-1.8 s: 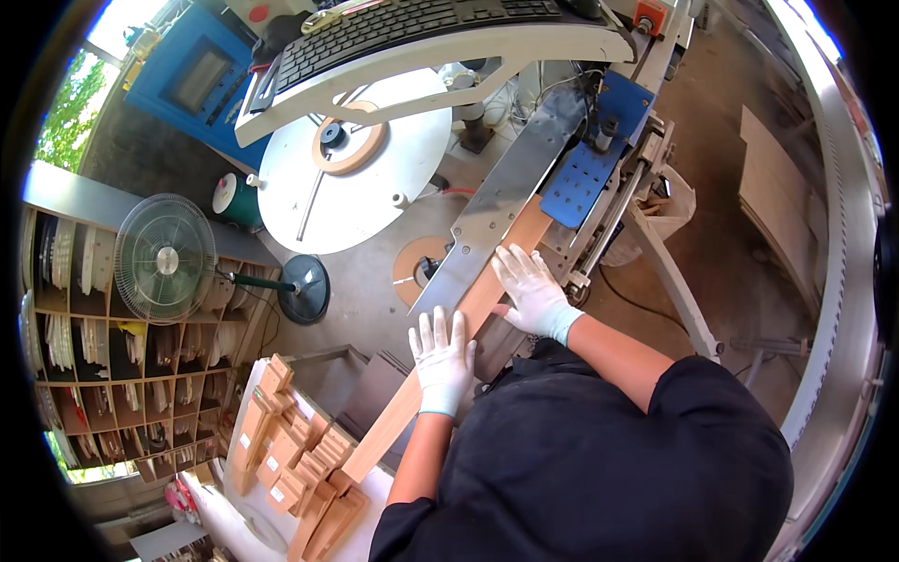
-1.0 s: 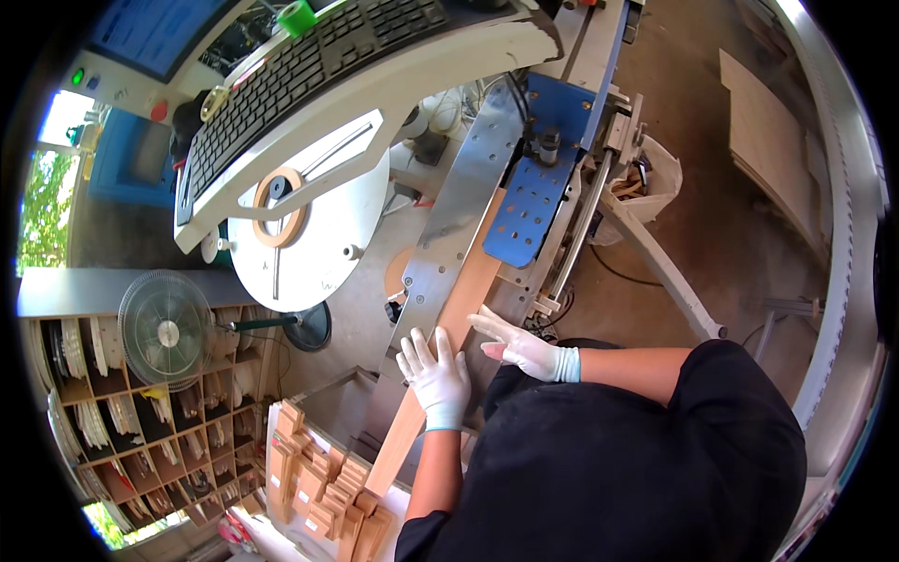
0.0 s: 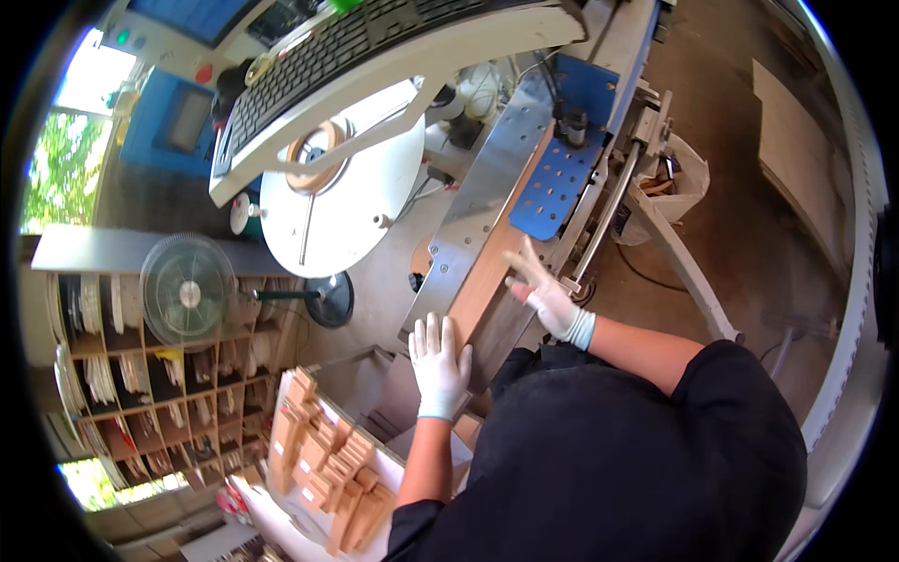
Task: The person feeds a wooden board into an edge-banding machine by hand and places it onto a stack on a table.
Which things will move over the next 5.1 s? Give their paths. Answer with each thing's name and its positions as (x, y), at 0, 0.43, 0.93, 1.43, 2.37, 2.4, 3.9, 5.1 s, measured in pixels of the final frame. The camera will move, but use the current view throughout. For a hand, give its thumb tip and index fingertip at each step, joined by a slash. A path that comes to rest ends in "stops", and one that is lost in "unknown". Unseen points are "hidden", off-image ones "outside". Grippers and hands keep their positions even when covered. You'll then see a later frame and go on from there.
wooden board: (506, 232) (523, 216) (542, 156) hidden hidden hidden hidden hidden
wooden board: (367, 517) (367, 517) (367, 517) (367, 517) (364, 517) (363, 517) (430, 423) (452, 314)
left hand: (466, 346)/(446, 317) (468, 333)/(443, 307) (461, 335)/(446, 307) (467, 346)/(442, 323) (406, 484)/(380, 484) (409, 485)/(382, 484) (430, 434)/(404, 413) (462, 344)/(448, 317)
right hand: (517, 289)/(507, 250) (521, 299)/(507, 271) (524, 279)/(516, 248) (499, 338)/(480, 327) (500, 313)/(486, 292) (499, 313)/(485, 292) (499, 334)/(482, 311) (478, 298)/(519, 260)

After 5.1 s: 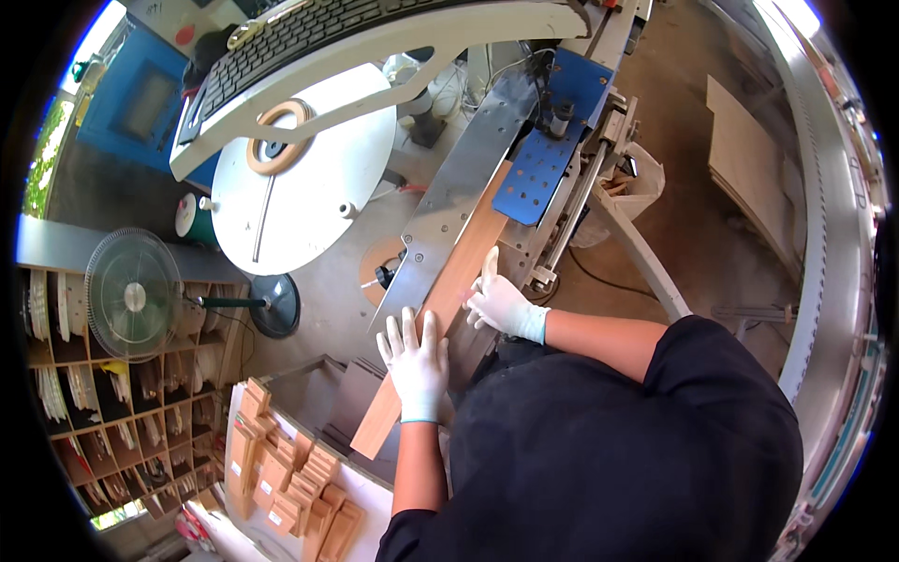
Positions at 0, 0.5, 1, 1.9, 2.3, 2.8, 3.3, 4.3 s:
wooden board: (442, 305) (452, 289) (470, 254) (480, 229) (502, 179) (526, 130) hidden hidden
left hand: (442, 340)/(428, 312) (444, 336)/(430, 307) (461, 309)/(448, 280) (461, 317)/(429, 285) (465, 305)/(427, 278) (457, 302)/(427, 275) (401, 418)/(371, 414) (386, 500)/(361, 500)
right hand: (460, 291)/(498, 255) (463, 291)/(500, 254) (462, 305)/(494, 267) (477, 274)/(509, 238) (481, 280)/(513, 227) (471, 307)/(451, 288) (493, 265)/(476, 254) (499, 267)/(492, 241)

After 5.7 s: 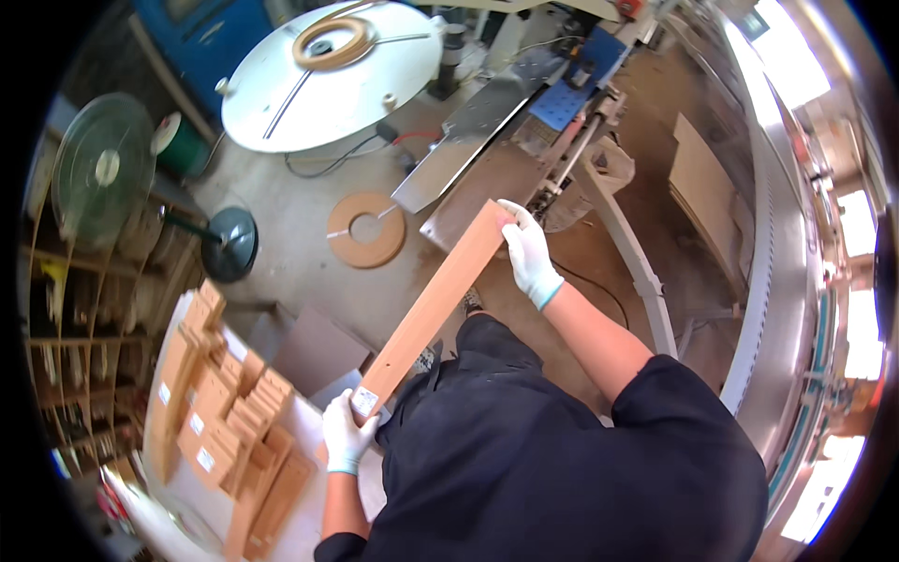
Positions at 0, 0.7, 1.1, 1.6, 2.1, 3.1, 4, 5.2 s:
wooden board with white label: (431, 309) (463, 202) (481, 176) (504, 148) (512, 135) (543, 95) hidden hidden
left hand: (372, 413)/(346, 386) (416, 288)/(400, 248) (439, 255)/(435, 219) (463, 220)/(460, 189) (462, 220)/(459, 183) (457, 205)/(447, 176) (434, 183)/(419, 160) (598, 349)/(587, 344)
right hand: (502, 224)/(499, 198) (477, 198)/(505, 180) (482, 194)/(498, 186) (479, 215)/(489, 214) (492, 183)/(511, 166) (495, 189)/(481, 176) (619, 396)/(617, 399) (724, 369)/(737, 370)

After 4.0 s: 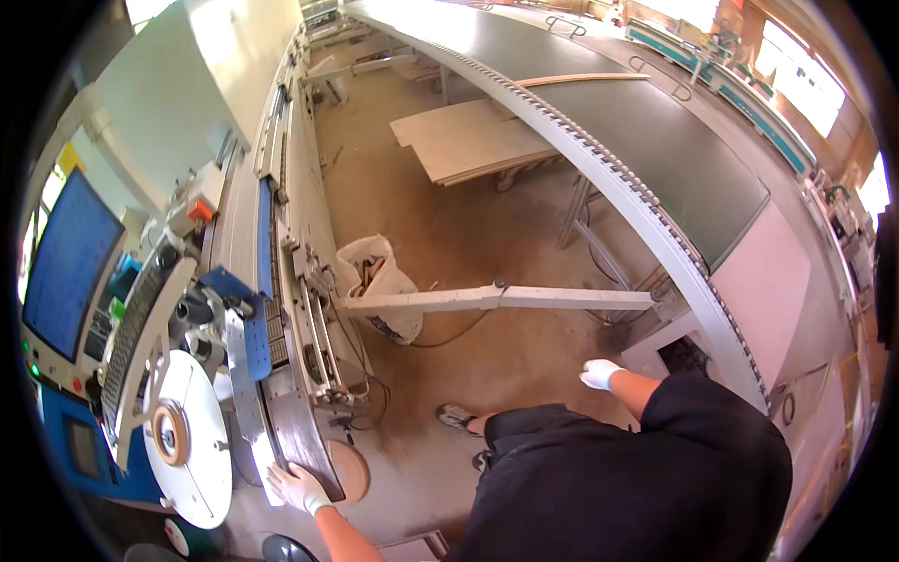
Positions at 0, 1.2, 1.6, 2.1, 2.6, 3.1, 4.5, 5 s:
long wooden board: (583, 77) (583, 77) (583, 77) (583, 77) (583, 77) (707, 165) (720, 188) (698, 196)
left hand: (290, 464)/(271, 462) (521, 376)/(513, 382) (550, 383)/(543, 390) (544, 402)/(538, 410) (554, 401)/(545, 407) (553, 413)/(544, 416) (633, 236)/(627, 233) (604, 291)/(606, 270)
right hand: (580, 374)/(586, 372) (619, 229)/(630, 208) (619, 230)/(627, 212) (623, 225)/(627, 212) (641, 217)/(638, 210) (658, 219)/(654, 205) (735, 241)/(723, 250) (717, 192)/(718, 197)

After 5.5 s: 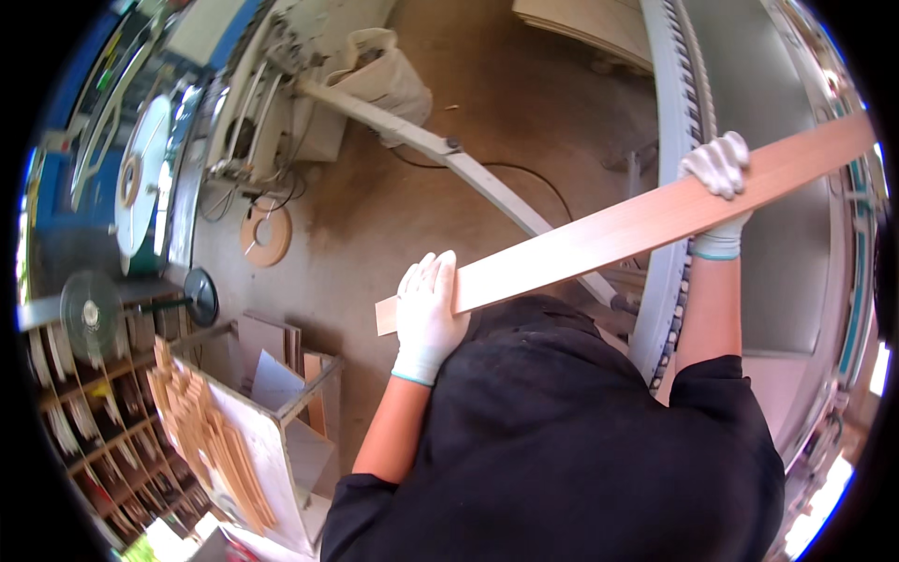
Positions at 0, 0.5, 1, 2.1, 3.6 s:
long wooden board: (681, 208) (377, 22) (70, 401) (163, 366) (145, 303)
left hand: (456, 295)/(448, 251) (402, 290)/(373, 259) (130, 414)/(112, 364) (250, 488)/(252, 475) (225, 412)/(225, 400)
right hand: (749, 145)/(747, 168) (330, 67)/(298, 140) (155, 334)/(186, 323) (221, 319)/(202, 310) (211, 248)/(214, 217)

